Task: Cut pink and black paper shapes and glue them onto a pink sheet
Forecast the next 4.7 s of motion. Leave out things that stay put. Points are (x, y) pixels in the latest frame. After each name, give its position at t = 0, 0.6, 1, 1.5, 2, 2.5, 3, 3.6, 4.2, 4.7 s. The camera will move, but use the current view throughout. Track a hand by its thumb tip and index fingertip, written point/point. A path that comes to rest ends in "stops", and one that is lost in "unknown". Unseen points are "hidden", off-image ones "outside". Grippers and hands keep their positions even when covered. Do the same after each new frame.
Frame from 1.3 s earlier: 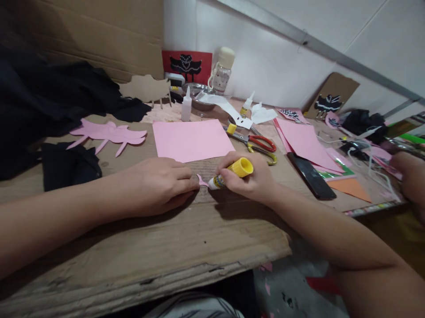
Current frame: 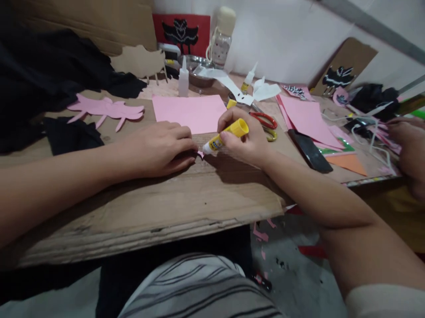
yellow glue stick: (225, 137) (227, 136) (229, 134) (227, 135) (237, 127) (219, 140) (224, 135) (230, 132) (219, 143) (219, 145)
left hand: (193, 159)/(193, 154) (191, 158)/(190, 150) (187, 150)/(183, 154) (189, 153)/(199, 150) (191, 154)/(196, 157) stops
right hand: (216, 137)/(219, 135) (220, 133)/(222, 131) (222, 137)/(224, 133) (221, 138)/(223, 133) (228, 130)/(230, 127) (213, 143)/(213, 141) (220, 136)/(221, 133) (223, 135)/(224, 130) (213, 147)/(213, 143) (213, 148)/(213, 145)

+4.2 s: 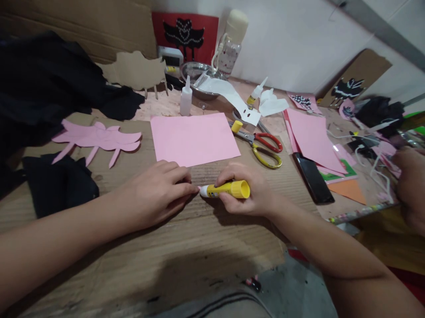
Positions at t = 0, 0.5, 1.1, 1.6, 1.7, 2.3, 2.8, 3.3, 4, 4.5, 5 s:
yellow glue stick: (224, 190) (224, 192) (225, 185) (233, 185) (237, 182) (230, 185) (224, 187) (225, 185) (239, 165) (225, 185) (230, 176)
small pink paper cutout: (200, 189) (200, 189) (202, 190) (205, 190) (205, 190) (203, 196) (201, 196) (202, 198) (211, 184) (200, 189) (203, 191)
left hand: (192, 194)/(195, 193) (192, 193)/(197, 193) (193, 193)/(196, 193) (193, 193)/(197, 193) (193, 193)/(196, 193) (188, 193)/(201, 194) (190, 202)/(197, 199) (188, 232)/(206, 203) (192, 230)/(206, 202) stops
right hand: (217, 194)/(218, 190) (217, 195)/(217, 192) (218, 187)/(219, 186) (225, 186)/(229, 186) (230, 181)/(234, 181) (224, 187)/(225, 186) (215, 188)/(219, 186) (220, 193)/(214, 186) (231, 166)/(231, 162) (216, 190)/(224, 182) (224, 177)/(228, 171)

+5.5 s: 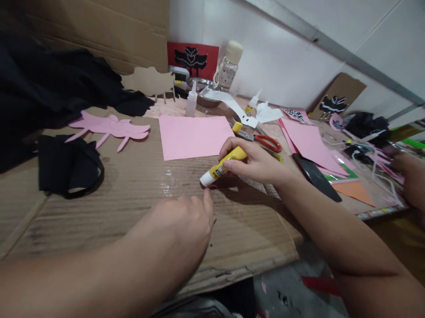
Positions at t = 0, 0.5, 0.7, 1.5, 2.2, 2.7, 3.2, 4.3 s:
yellow glue stick: (223, 166) (222, 159) (227, 163) (230, 164) (230, 168) (234, 165) (233, 166) (258, 107)
left hand: (196, 226)/(210, 193) (197, 223)/(209, 193) (198, 223)/(209, 193) (197, 222)/(207, 194) (198, 220)/(209, 192) (200, 220)/(208, 192) (192, 225)/(207, 200) (194, 167)/(198, 155)
right hand: (221, 165)/(222, 162) (221, 157)/(223, 153) (224, 159)/(226, 156) (227, 159)/(230, 158) (227, 164)/(230, 162) (230, 159)/(234, 159) (230, 163)/(233, 161) (258, 127)/(248, 116)

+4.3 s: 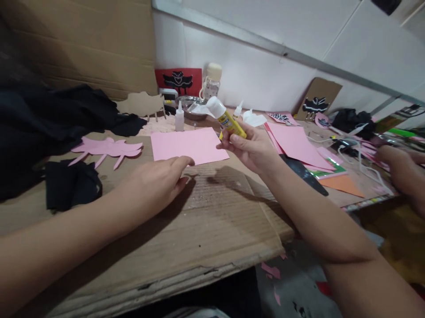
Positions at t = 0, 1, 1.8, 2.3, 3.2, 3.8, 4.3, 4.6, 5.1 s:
yellow glue stick: (227, 120) (209, 178) (210, 144) (205, 151) (205, 153) (203, 157) (208, 149) (212, 153) (207, 168)
small pink paper cutout: hidden (186, 173) (199, 183) (192, 176) (192, 181) stops
left hand: (184, 176)/(188, 165) (182, 169)/(182, 171) (194, 191)/(196, 191) (187, 185)/(181, 187) (191, 196)/(192, 193) (174, 187)/(179, 186) (175, 188)/(184, 185) stops
right hand: (228, 137)/(223, 127) (227, 180)/(229, 198) (200, 155)/(209, 166) (203, 161)/(217, 175) (199, 168)/(208, 172) (198, 173)/(203, 178) (202, 163)/(199, 160) (209, 147)/(212, 147) (200, 158)/(209, 162)

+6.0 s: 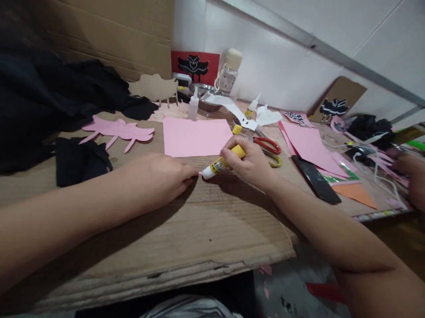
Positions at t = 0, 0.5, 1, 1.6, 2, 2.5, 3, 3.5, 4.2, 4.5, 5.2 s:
yellow glue stick: (223, 163) (226, 159) (226, 160) (229, 158) (227, 159) (226, 158) (225, 158) (221, 156) (224, 139) (236, 135) (207, 157)
small pink paper cutout: (201, 174) (201, 174) (202, 174) (205, 171) (205, 172) (204, 172) (204, 172) (210, 173) (209, 173) (201, 167) hidden
left hand: (186, 179)/(192, 177) (187, 179)/(191, 177) (188, 178)/(191, 177) (187, 177)/(199, 172) (189, 177)/(198, 173) (186, 190)/(204, 185) (191, 190)/(206, 182) (189, 192)/(206, 181) (195, 188)/(208, 179) (200, 163)/(198, 152) (205, 143)/(190, 119)
right hand: (216, 152)/(225, 157) (221, 146)/(228, 153) (220, 150)/(226, 156) (225, 145)/(231, 151) (222, 147)/(228, 154) (222, 143)/(228, 150) (220, 144)/(226, 152) (219, 141)/(224, 150) (226, 137)/(231, 141) (228, 137)/(225, 138) (209, 166)/(195, 158)

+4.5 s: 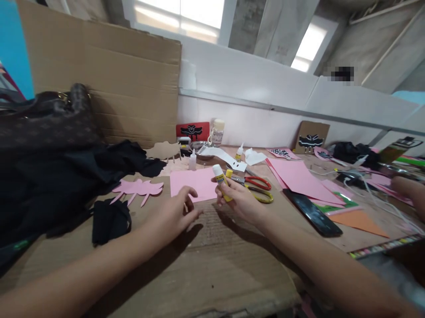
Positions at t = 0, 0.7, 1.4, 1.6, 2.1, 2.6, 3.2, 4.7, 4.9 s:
yellow glue stick: (222, 183) (202, 204) (199, 203) stops
left hand: (199, 208)/(197, 198) (199, 194)/(189, 177) (204, 200)/(189, 174) (203, 196)/(189, 173) (203, 196)/(192, 174) (202, 193)/(189, 174) (201, 194)/(187, 174) (201, 199)/(192, 177) (200, 196)/(191, 177)
right hand: (216, 186)/(216, 185) (203, 211)/(194, 205) (203, 225)/(196, 203) (205, 220)/(197, 199) (208, 225)/(194, 197) (206, 223)/(193, 201) (201, 226)/(195, 199) (199, 229)/(194, 202) (201, 226)/(194, 204)

